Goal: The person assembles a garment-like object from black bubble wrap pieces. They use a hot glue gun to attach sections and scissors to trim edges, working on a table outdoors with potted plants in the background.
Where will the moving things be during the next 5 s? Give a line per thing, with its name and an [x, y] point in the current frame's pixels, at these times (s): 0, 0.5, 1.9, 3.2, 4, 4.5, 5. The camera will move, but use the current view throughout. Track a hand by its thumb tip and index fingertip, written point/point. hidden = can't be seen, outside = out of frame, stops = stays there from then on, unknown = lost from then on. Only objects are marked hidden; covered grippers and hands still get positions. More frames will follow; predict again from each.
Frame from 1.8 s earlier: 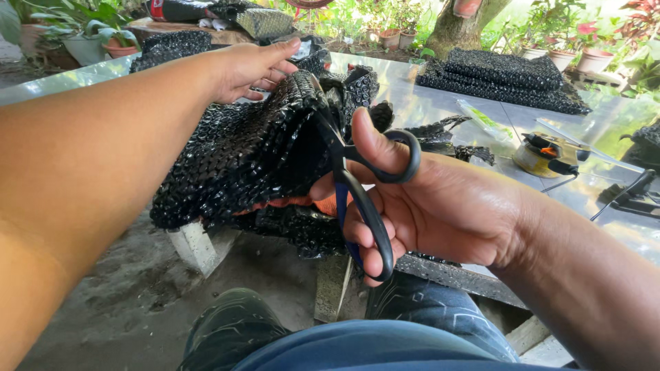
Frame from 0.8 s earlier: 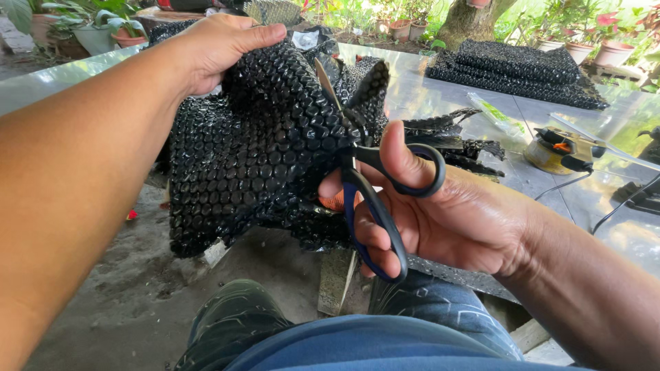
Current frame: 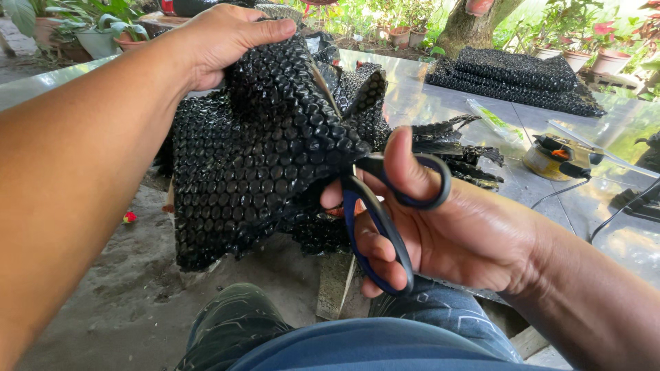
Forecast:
black and blue scissors: [355, 167] [379, 180] [394, 187] [404, 100] [411, 113] [420, 124] [431, 148]
rectangular black bubble wrap piece: [263, 153] [271, 162] [290, 167] [113, 119] [262, 188] [269, 198] [303, 207]
left hand: [290, 29]/[292, 41] [313, 33]/[319, 41] [300, 11]/[311, 31] outside/[262, 13] [293, 75]/[277, 87] [304, 103]/[290, 96] [364, 200]/[351, 168]
right hand: [408, 139]/[332, 210] [407, 143]/[396, 219] [409, 103]/[342, 191] [418, 75]/[390, 119] [395, 129]/[404, 146] [407, 137]/[413, 157] [447, 137]/[405, 168]

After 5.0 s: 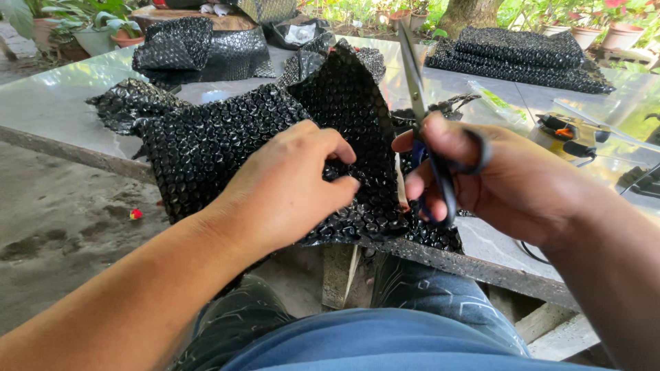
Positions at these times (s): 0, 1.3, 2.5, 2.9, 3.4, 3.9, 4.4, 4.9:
black and blue scissors: [423, 132] [337, 94] [377, 178] [367, 195] [317, 170] [301, 169] [295, 160] [285, 169]
ragged black bubble wrap piece: [345, 103] [124, 43] [267, 107] [302, 91] [264, 74] [252, 80] [249, 90] [241, 92]
left hand: [358, 187]/[345, 156] [142, 39]/[153, 16] [205, 100]/[223, 113] [273, 102]/[269, 99] [256, 85]/[256, 82] [252, 105]/[251, 105] [255, 113]/[257, 116] [243, 110]/[247, 112]
right hand: [438, 118]/[398, 153] [322, 128]/[329, 103] [433, 142]/[372, 227] [415, 157]/[363, 257] [338, 128]/[313, 223] [306, 157]/[303, 221] [302, 131]/[298, 208] [295, 125]/[288, 219]

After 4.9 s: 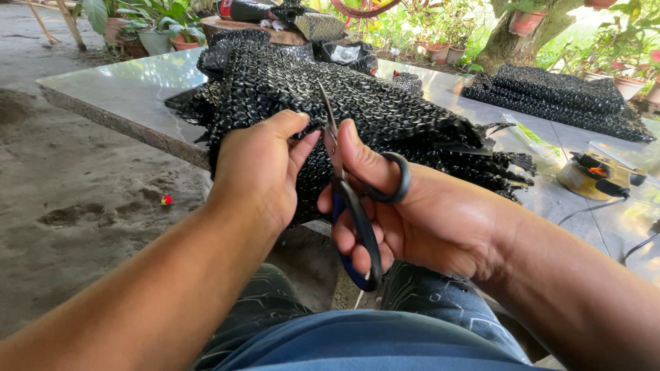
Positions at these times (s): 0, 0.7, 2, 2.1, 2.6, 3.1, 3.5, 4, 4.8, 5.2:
black and blue scissors: [337, 165] [335, 151] [332, 147] [329, 155] [333, 138] [324, 118] [329, 125] [314, 117] [326, 120] [390, 86]
ragged black bubble wrap piece: [304, 95] [297, 104] [263, 103] [261, 104] [251, 111] [246, 107] [244, 106] [221, 112] [227, 117] [282, 14]
left hand: [298, 112]/[300, 115] [303, 125]/[305, 123] [302, 130]/[307, 128] [301, 127]/[305, 130] [305, 146]/[314, 144] [301, 151]/[306, 135] [287, 149]/[289, 130] [275, 146]/[280, 127] [280, 155]/[280, 129] [287, 44]/[287, 42]
right hand: [354, 127]/[330, 212] [352, 119]/[333, 197] [343, 93]/[325, 177] [338, 107]/[325, 180] [337, 84]/[315, 174] [330, 77]/[311, 139] [327, 79]/[320, 135] [316, 54]/[290, 152] [314, 68]/[295, 116] [398, 43]/[378, 100]

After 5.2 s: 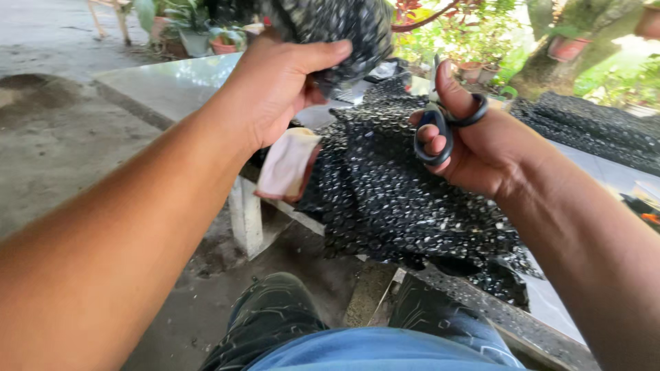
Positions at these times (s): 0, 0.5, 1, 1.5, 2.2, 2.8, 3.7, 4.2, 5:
black and blue scissors: [434, 108] [440, 149] [468, 144] [501, 159] [608, 111] [556, 143] [553, 152] [584, 175] [643, 195]
ragged black bubble wrap piece: [335, 31] [325, 108] [392, 73] [459, 92] [466, 104] [466, 105] [424, 109] [460, 89] [495, 161]
left hand: [336, 61]/[336, 58] [336, 128]/[323, 110] [367, 142]/[374, 114] [382, 150]/[388, 134] [401, 121]/[378, 132] [391, 145]/[387, 127] [385, 135]/[368, 115] [420, 97]/[407, 88] [510, 143]/[502, 129]
right hand: [449, 67]/[420, 121] [445, 121]/[423, 164] [474, 111]/[445, 153] [516, 126]/[470, 169] outside/[544, 147] [654, 109]/[520, 187] [632, 114]/[516, 184] [657, 162]/[538, 208] [658, 194]/[582, 217]

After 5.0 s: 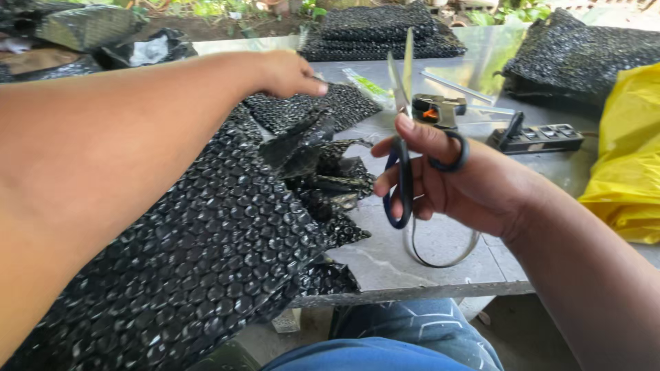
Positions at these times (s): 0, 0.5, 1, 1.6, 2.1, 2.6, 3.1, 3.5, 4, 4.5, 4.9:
black and blue scissors: [404, 118] [342, 114] [318, 131] [342, 134] [340, 120] [336, 198] [350, 233] [340, 246] [340, 249] [323, 239] [306, 219]
rectangular black bubble wrap piece: [201, 247] [201, 247] [201, 247] [195, 167] [208, 154] [80, 185] [71, 211] [71, 216] [75, 211] [75, 227] [81, 237]
ragged black bubble wrap piece: [315, 107] [293, 125] [205, 195] stops
left hand: [315, 85]/[306, 70] [345, 60]/[346, 85] [176, 92]/[180, 91] [108, 74]/[120, 74] [100, 115]/[99, 122] [273, 196]/[235, 143] [248, 176]/[215, 170] [228, 165]/[219, 170] [222, 168]/[212, 173] [226, 187]/[212, 187] [234, 220]/[213, 214]
right hand: [407, 119]/[377, 155] [327, 134]/[320, 135] [351, 150]/[342, 185] [332, 178]/[336, 175] [347, 141]/[341, 164] [422, 183]/[345, 274] [481, 222]/[384, 323] [468, 227]/[376, 336] [463, 227]/[379, 338] [429, 202]/[355, 318] [404, 179]/[344, 284]

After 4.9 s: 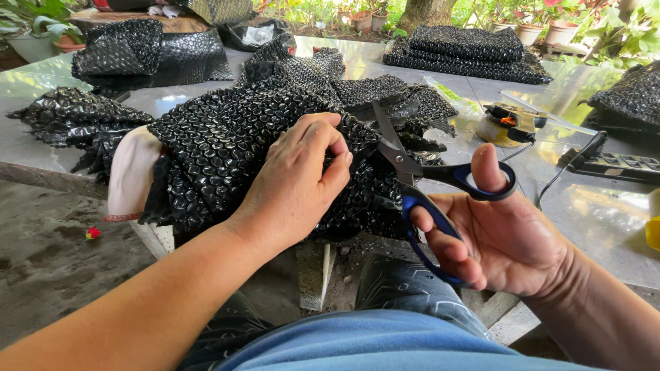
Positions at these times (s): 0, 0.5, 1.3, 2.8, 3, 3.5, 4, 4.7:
black and blue scissors: [405, 166] [403, 170] [399, 156] [391, 109] [387, 104] [393, 118] [386, 110] [384, 109]
rectangular black bubble wrap piece: [242, 144] [242, 143] [241, 133] [268, 134] [264, 138] [295, 174] [288, 177] [286, 184]
left hand: [346, 159]/[333, 150] [339, 162]/[328, 139] [332, 145]/[320, 116] [355, 186]/[347, 158] [354, 184]/[345, 156] [295, 19]/outside [319, 28]/[311, 43] [329, 41]/[338, 61]
right hand: [495, 147]/[427, 222] [497, 152]/[426, 237] [509, 129]/[433, 220] [453, 78]/[397, 146] [449, 78]/[398, 147] [439, 96]/[402, 149] [462, 86]/[388, 162] [445, 101]/[383, 154]

